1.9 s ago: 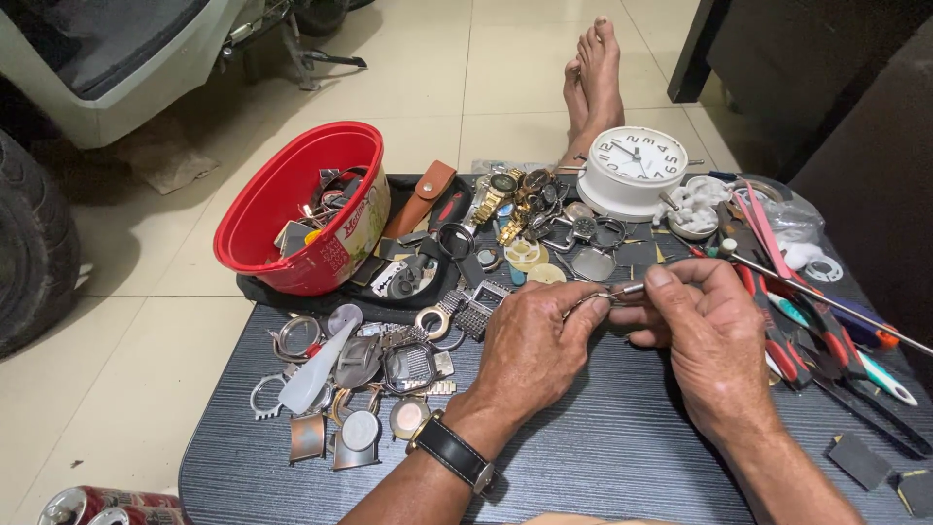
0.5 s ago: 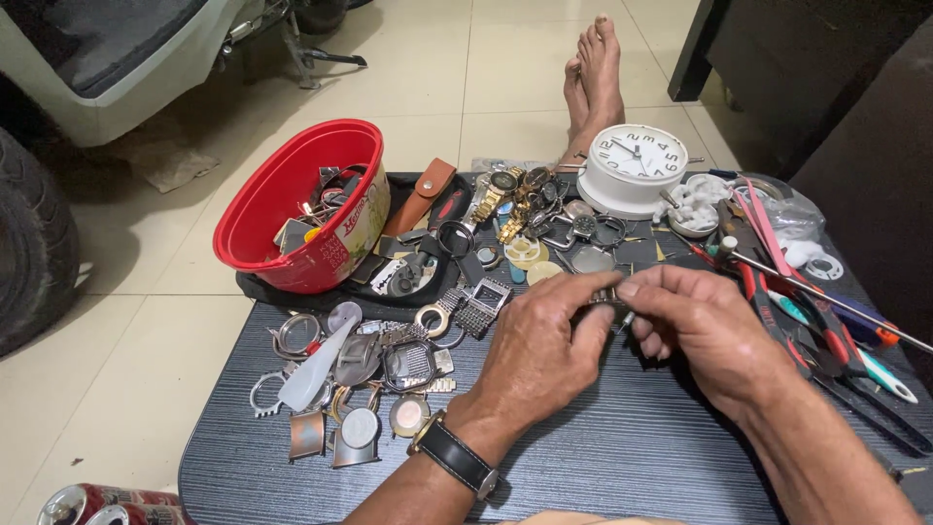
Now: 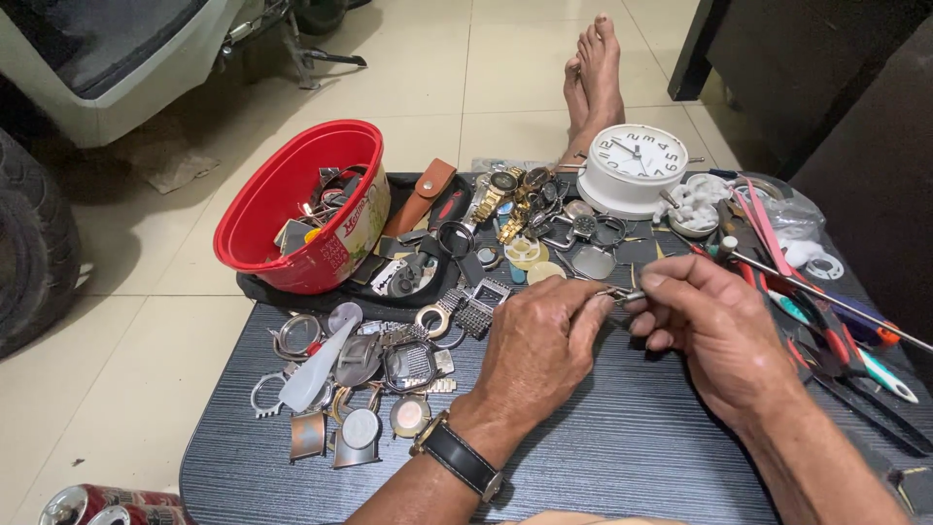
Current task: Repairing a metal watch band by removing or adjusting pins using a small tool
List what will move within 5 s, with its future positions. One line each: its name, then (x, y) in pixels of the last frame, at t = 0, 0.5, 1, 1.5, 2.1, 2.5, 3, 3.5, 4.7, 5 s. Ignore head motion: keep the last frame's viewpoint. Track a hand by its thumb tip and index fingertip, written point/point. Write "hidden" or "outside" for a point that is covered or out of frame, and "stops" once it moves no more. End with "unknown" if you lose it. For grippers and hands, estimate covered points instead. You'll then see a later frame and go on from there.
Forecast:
small metal pin tool: (633, 295) (630, 289) (638, 288) (635, 295) (641, 286) (645, 280) (650, 272) hidden (629, 292) (629, 292)
left hand: (601, 307)/(602, 300) (598, 307)/(598, 303) (601, 312)/(600, 312) (600, 315)/(602, 316) (601, 320)/(597, 325) (599, 317)/(594, 327) (600, 314)/(600, 316) (594, 310)/(599, 304) stops
right hand: (653, 281)/(644, 276) (651, 283)/(653, 263) (658, 279)/(661, 260) (652, 284)/(653, 267) (636, 291)/(647, 283) (620, 297)/(627, 288) (630, 285)/(632, 279) (624, 302)/(617, 300) (646, 277)/(640, 280) (646, 277)/(643, 279)

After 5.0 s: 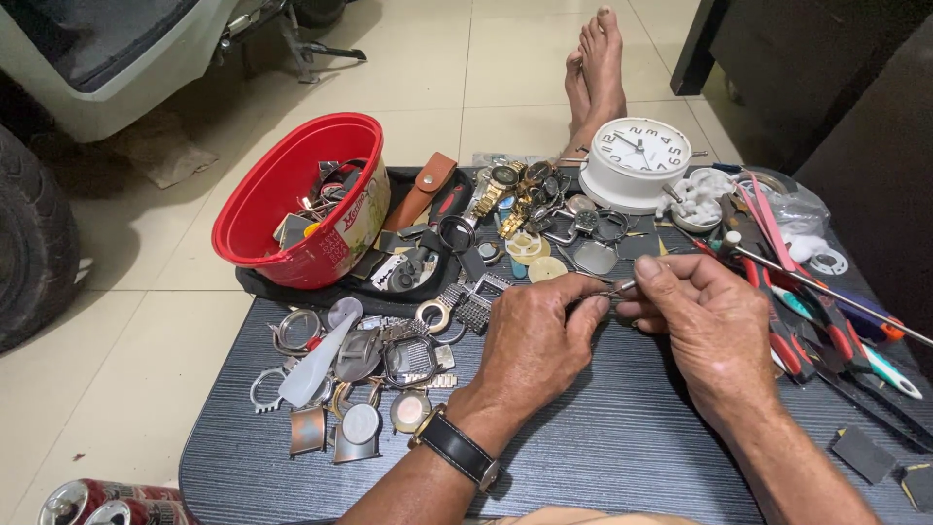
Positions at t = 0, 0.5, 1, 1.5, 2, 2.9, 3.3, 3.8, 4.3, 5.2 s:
silver metal watch band: (609, 295) (600, 294) (609, 303) (599, 300) (551, 279) (533, 272) (488, 272) (541, 285) (592, 298) (600, 305)
small metal pin tool: (628, 286) hidden hidden hidden (610, 311) (611, 342) (611, 357) (641, 310) (643, 281) (643, 284)
round watch case with white face: hidden hidden hidden hidden (559, 363) (559, 363) (555, 357) (571, 330) hidden hidden
left hand: (597, 307)/(604, 299) (596, 308)/(605, 298) (590, 296)/(597, 292) (595, 304)/(604, 286) (572, 284)/(578, 262) (541, 266)/(544, 257) (512, 250)/(514, 244) (557, 273)/(566, 269) (598, 310)/(594, 303) (598, 317)/(597, 309)
right hand: (646, 271)/(643, 273) (616, 298)/(618, 300) (623, 290)/(620, 300) (632, 284)/(633, 272) (610, 337)/(599, 306) (616, 318)/(611, 296) (556, 380)/(570, 333) (654, 302)/(642, 266) (662, 277)/(657, 262) (642, 277)/(645, 276)

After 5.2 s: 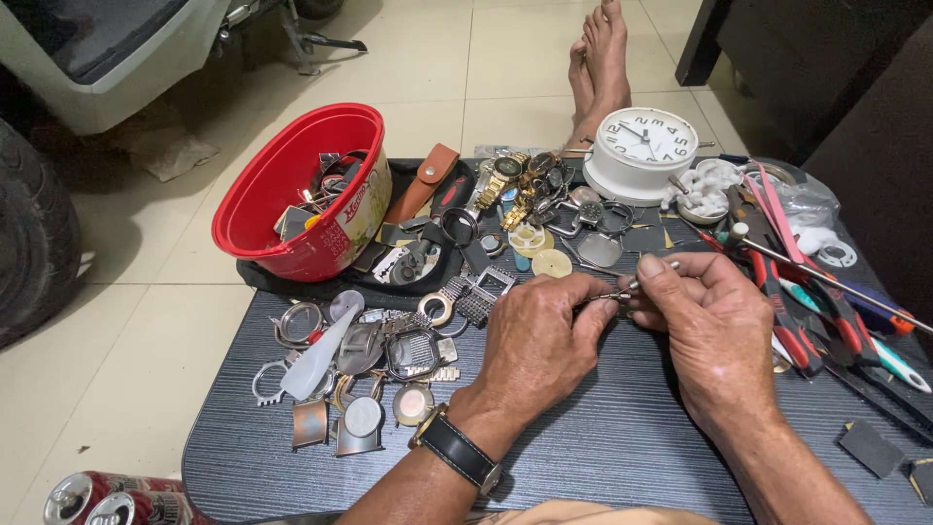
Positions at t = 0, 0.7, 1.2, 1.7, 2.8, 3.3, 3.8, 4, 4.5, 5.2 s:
left hand: (606, 309)/(604, 301) (608, 312)/(602, 309) (607, 316)/(601, 322) (608, 309)/(608, 302) (606, 311)/(596, 307) stops
right hand: (651, 269)/(654, 268) (644, 280)/(656, 282) (632, 287)/(652, 298) (641, 277)/(640, 287) (652, 269)/(644, 290) (648, 272)/(641, 289) (647, 271)/(641, 289) (649, 274)/(643, 292) (651, 272)/(645, 292) (635, 278)/(640, 296)

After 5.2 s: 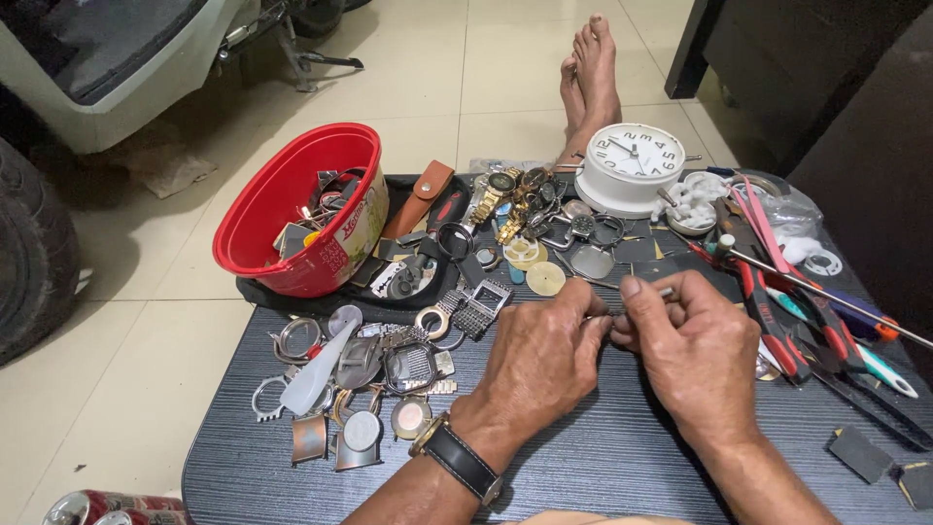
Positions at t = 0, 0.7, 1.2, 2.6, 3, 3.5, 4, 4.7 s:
silver metal watch band: (604, 316) (604, 316) hidden (588, 297) (593, 302) stops
left hand: (598, 324)/(590, 320) (600, 329)/(589, 325) (603, 313)/(602, 307) (593, 305)/(592, 300) (598, 313)/(595, 306) (599, 311)/(595, 309) stops
right hand: (628, 290)/(633, 307) (621, 299)/(632, 317) (634, 289)/(638, 305) (659, 285)/(649, 286) (647, 285)/(635, 299) (639, 287)/(630, 303) (648, 287)/(638, 284) (625, 310)/(620, 298)

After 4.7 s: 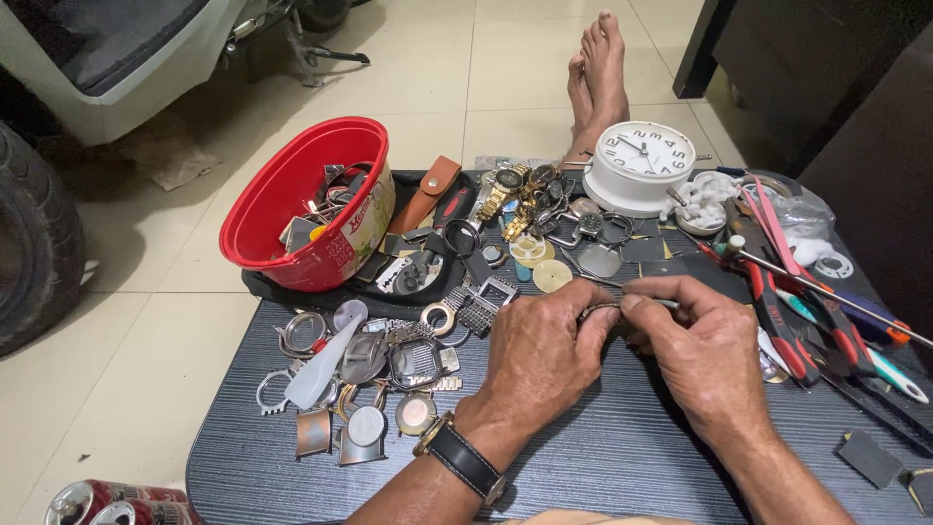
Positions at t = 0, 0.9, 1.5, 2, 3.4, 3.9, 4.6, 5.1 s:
silver metal watch band: (601, 306) (606, 309) (610, 288) (609, 296) stops
small metal pin tool: (659, 302) (646, 295) (638, 290) (655, 284) stops
right hand: (628, 309)/(624, 298) (634, 293)/(621, 314) (636, 308)/(638, 273) (659, 290)/(651, 277) (659, 285)/(652, 282) stops

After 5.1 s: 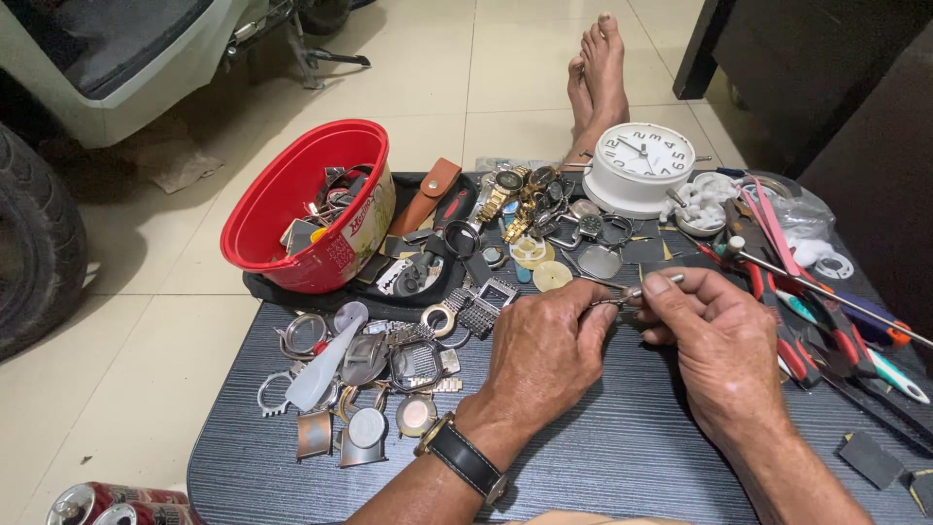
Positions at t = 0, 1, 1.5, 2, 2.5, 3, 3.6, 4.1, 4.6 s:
silver metal watch band: (612, 300) (612, 308) (613, 313) (616, 307) hidden hidden (594, 294) stops
small metal pin tool: (656, 284) (660, 291) (662, 290) (659, 291) (645, 294) (650, 290) (657, 287) (626, 305) (625, 307)
right hand: (655, 287)/(646, 285) (638, 295)/(642, 301) (634, 296)/(639, 308) (628, 296)/(635, 306) (621, 299)/(631, 320) (625, 290)/(635, 319) (644, 298)/(641, 290) (610, 321)/(609, 320) (609, 322)/(607, 313)

